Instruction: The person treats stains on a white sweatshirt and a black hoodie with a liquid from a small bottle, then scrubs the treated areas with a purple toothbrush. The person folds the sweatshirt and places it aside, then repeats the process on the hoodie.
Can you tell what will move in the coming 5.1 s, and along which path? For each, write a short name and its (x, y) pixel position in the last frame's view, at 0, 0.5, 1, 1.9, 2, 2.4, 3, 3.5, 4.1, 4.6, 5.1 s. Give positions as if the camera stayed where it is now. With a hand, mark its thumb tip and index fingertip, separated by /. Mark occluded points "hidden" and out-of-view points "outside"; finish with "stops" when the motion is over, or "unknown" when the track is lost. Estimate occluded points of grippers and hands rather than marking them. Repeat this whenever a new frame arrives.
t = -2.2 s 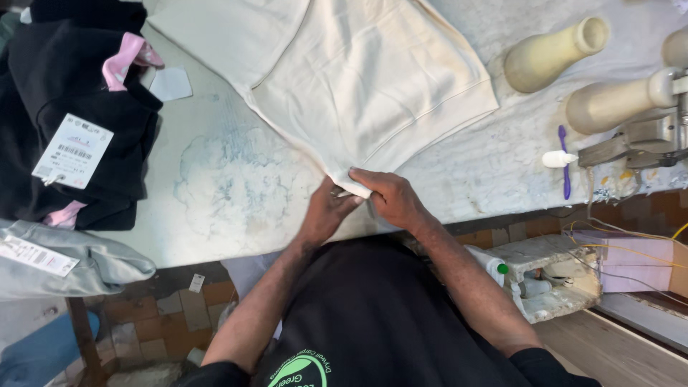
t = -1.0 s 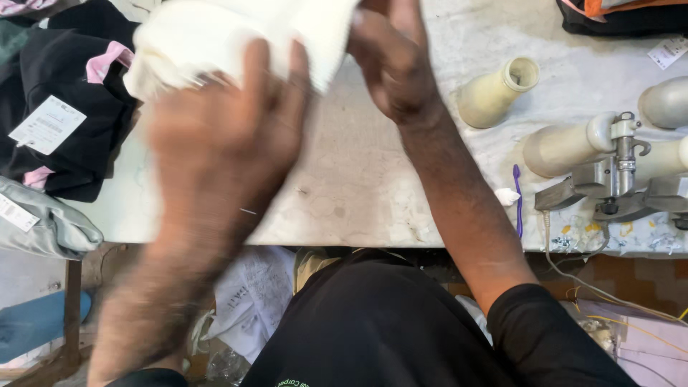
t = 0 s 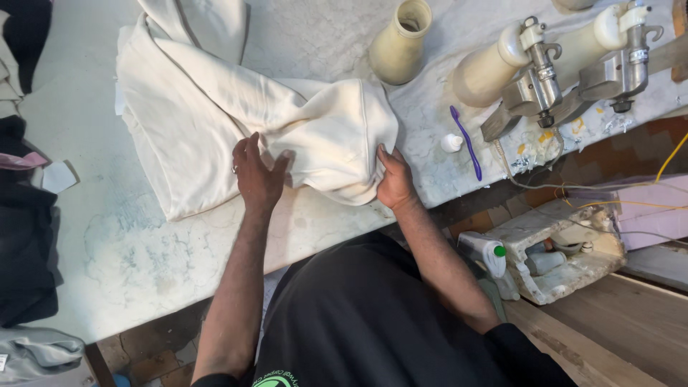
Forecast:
white sweatshirt: (242, 118) (227, 145) (224, 153) (230, 161) (232, 154) (231, 157) (233, 152) stops
small cream squeeze bottle: hidden hidden hidden hidden hidden hidden hidden hidden outside outside (397, 191)
left hand: (289, 160)/(273, 147) (159, 172)/(156, 188) (276, 150)/(270, 146) (251, 216)/(256, 211) (231, 258)/(233, 257) (238, 289)/(242, 286) (254, 225)/(256, 227) (260, 208)/(257, 218) (267, 215)/(264, 223) (255, 216)/(249, 221) (276, 188)/(244, 179)
right hand: (383, 145)/(369, 134) (355, 163)/(344, 152) (339, 157)/(335, 148) (342, 152)/(334, 145) (347, 150)/(338, 144) (351, 146)/(342, 141) (495, 206)/(487, 204) (681, 129)/outside outside outside (394, 201)/(394, 180)

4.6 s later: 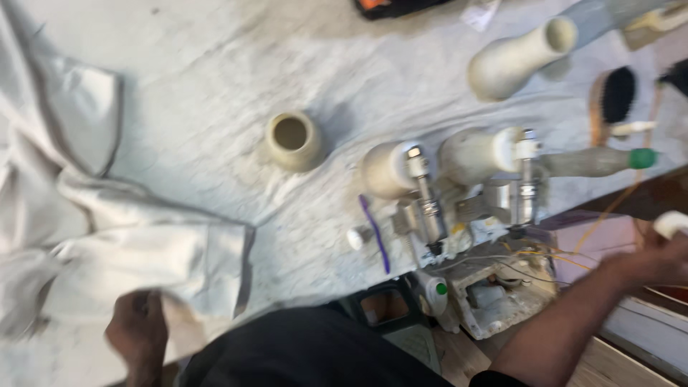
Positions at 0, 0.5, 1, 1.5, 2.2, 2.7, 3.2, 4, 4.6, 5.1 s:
white sweatshirt: (97, 226) (97, 226) (111, 245) (115, 226) (108, 223) (102, 229) (102, 230) (100, 232) (95, 239) (93, 242)
small cream squeeze bottle: (672, 225) (281, 307) (236, 284) (217, 278) (219, 277) (223, 274) (224, 271) (234, 283) (234, 287) (223, 290)
left hand: (154, 290)/(146, 296) (162, 279)/(121, 273) (149, 291)/(146, 285) (166, 252)/(135, 230) (133, 247)/(124, 246) (125, 257)/(115, 257) (125, 259)/(116, 259) (126, 259)/(117, 258) (121, 268)/(113, 266) (121, 272)/(112, 270)
right hand: (685, 236)/(682, 227) (276, 319)/(279, 293) (226, 292)/(238, 272) (207, 280)/(219, 265) (208, 280)/(219, 266) (215, 275)/(226, 262) (214, 273)/(225, 260) (222, 284)/(233, 273) (222, 289)/(234, 275) (213, 293)/(224, 280)

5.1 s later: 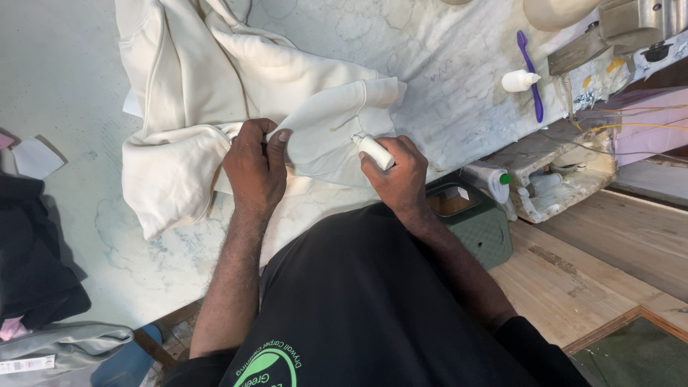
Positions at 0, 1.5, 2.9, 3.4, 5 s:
white sweatshirt: (242, 105) (244, 108) (244, 107) (249, 93) outside
small cream squeeze bottle: (375, 152) (374, 156) (379, 148) (448, 159) hidden
left hand: (287, 130)/(273, 132) (287, 136)/(273, 136) (287, 137)/(274, 138) (255, 162)/(176, 100) outside
right hand: (365, 156)/(374, 142) (362, 160)/(371, 146) (371, 151)/(382, 137) (433, 156)/(435, 139) (644, 69)/outside

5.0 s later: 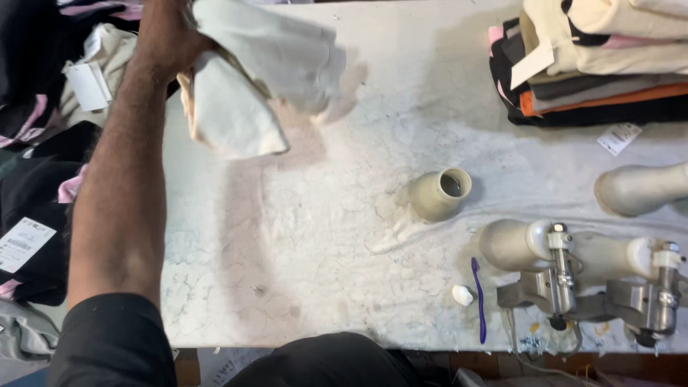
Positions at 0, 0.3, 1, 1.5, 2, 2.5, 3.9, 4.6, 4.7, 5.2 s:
white sweatshirt: (258, 70) (221, 39) (235, 104) stops
black hoodie with pink stripes: (38, 220) (38, 220) (38, 220) (38, 219) (205, 255) (230, 267) (224, 250) (153, 353) (148, 367) outside
left hand: (228, 50)/(206, 3) (214, 68)/(182, 41) (247, 291)/(248, 280) (79, 198)/(51, 179) (190, 274)/(203, 258) (296, 232)/(293, 209) (175, 298)/(177, 282) (49, 355)/(38, 352) (39, 364)/(29, 361) outside

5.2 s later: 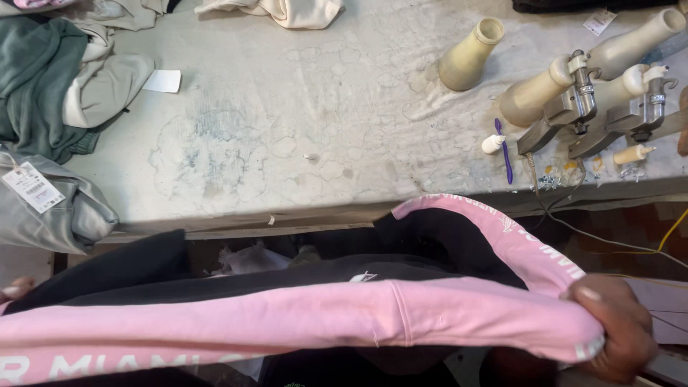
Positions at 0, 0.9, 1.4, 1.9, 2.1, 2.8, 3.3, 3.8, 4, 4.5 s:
black hoodie with pink stripes: (323, 296) (308, 121) (315, 128) (340, 170) (339, 168) (336, 158) (334, 145) stops
left hand: (5, 309)/outside (223, 141)/(201, 130) (233, 198)/(217, 204) (246, 252)/(240, 253) (231, 230)/(226, 232) (129, 152)/(116, 151) (283, 159)/(278, 122) (273, 142)/(256, 110) (279, 134)/(259, 105) (301, 137)/(310, 128)
right hand: (546, 315)/(588, 284) (394, 135)/(397, 128) (391, 217)/(394, 208) (447, 247)/(452, 256) (433, 231)/(438, 229) (278, 138)/(276, 105) (293, 150)/(292, 138) (292, 139)/(292, 140) (288, 150)/(292, 148) (371, 145)/(374, 139)

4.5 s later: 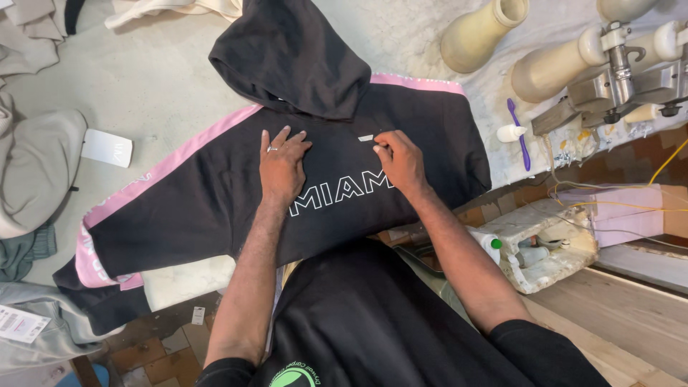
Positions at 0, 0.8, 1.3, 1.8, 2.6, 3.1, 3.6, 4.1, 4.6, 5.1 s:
small white dropper bottle: (511, 133) (511, 133) (511, 133) (511, 133) (511, 133) (511, 133) (511, 132) (337, 174) (259, 163) (255, 188)
small white sticker: (276, 168) (278, 166) (279, 165) (275, 167) (272, 170) (480, 182) hidden hidden hidden hidden
left hand: (289, 152)/(297, 140) (260, 156)/(241, 136) (255, 153)/(242, 133) (237, 150)/(236, 131) (255, 135)/(223, 105) (255, 147)/(228, 132) (328, 203)/(318, 183) (92, 263)/(66, 271) (137, 285)/(80, 303) (163, 288)/(127, 287)
right hand: (373, 149)/(376, 142) (288, 176)/(280, 158) (281, 161)/(282, 158) (300, 194)/(303, 193) (275, 162)/(278, 163) (478, 185)/(477, 188) (492, 139)/(508, 131) (337, 182)/(334, 163) (266, 171)/(264, 156) (269, 182)/(266, 168)

